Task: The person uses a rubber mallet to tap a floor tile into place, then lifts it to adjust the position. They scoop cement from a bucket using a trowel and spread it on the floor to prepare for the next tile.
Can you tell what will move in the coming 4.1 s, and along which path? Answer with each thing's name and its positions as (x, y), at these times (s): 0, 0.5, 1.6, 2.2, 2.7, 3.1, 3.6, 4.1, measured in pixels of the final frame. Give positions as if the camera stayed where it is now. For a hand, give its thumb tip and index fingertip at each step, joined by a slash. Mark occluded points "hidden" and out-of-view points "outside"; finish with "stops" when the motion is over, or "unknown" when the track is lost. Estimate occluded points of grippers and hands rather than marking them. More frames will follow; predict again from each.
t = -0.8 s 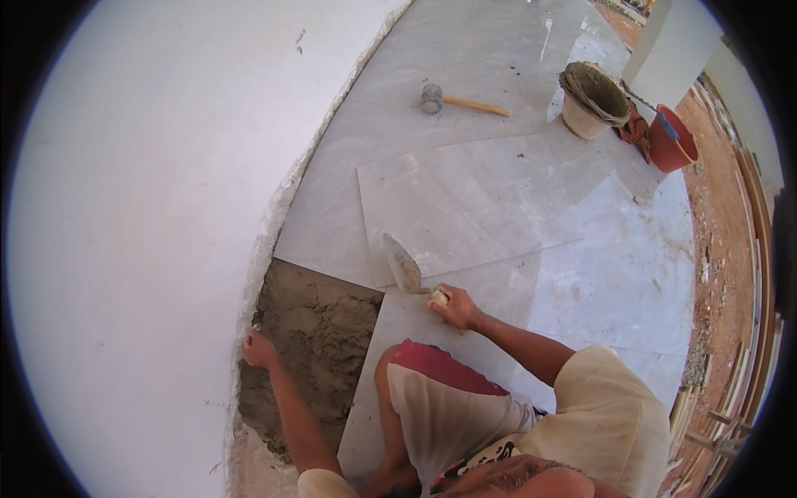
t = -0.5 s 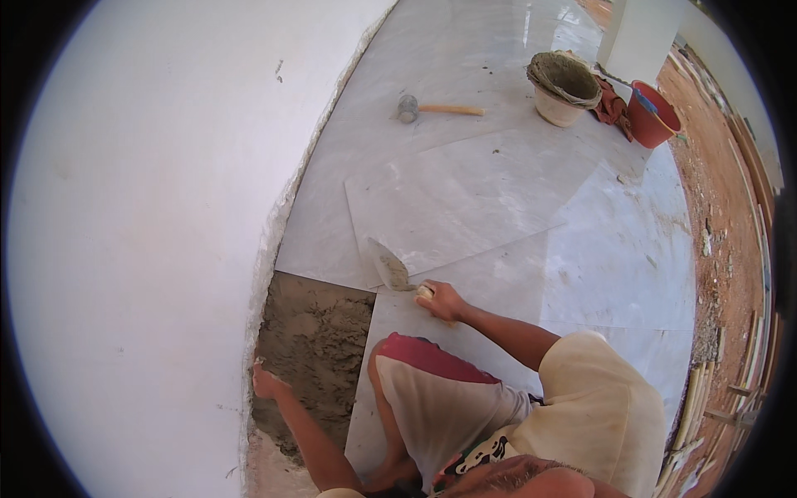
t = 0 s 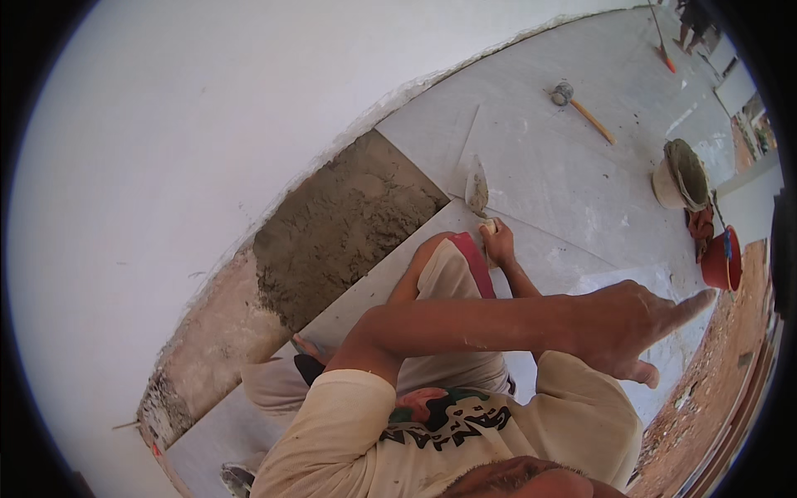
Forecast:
steel trowel with wooden handle: (478, 195) (467, 183) (376, 157) (398, 139) (333, 187) (244, 284) (217, 451) (262, 497)
left hand: (643, 363)/(684, 275) (327, 293)/(316, 275) (303, 297)/(291, 285) (314, 284)/(301, 272) (315, 280)/(305, 276) (259, 298)/(278, 295) (227, 454)/(238, 451) outside
right hand: (480, 225)/(484, 229) (469, 210)/(476, 211) (387, 163)/(394, 158) (401, 156)/(406, 151) (340, 199)/(347, 198) (260, 302)/(252, 284) (268, 344)/(257, 324) (311, 310)/(302, 289)

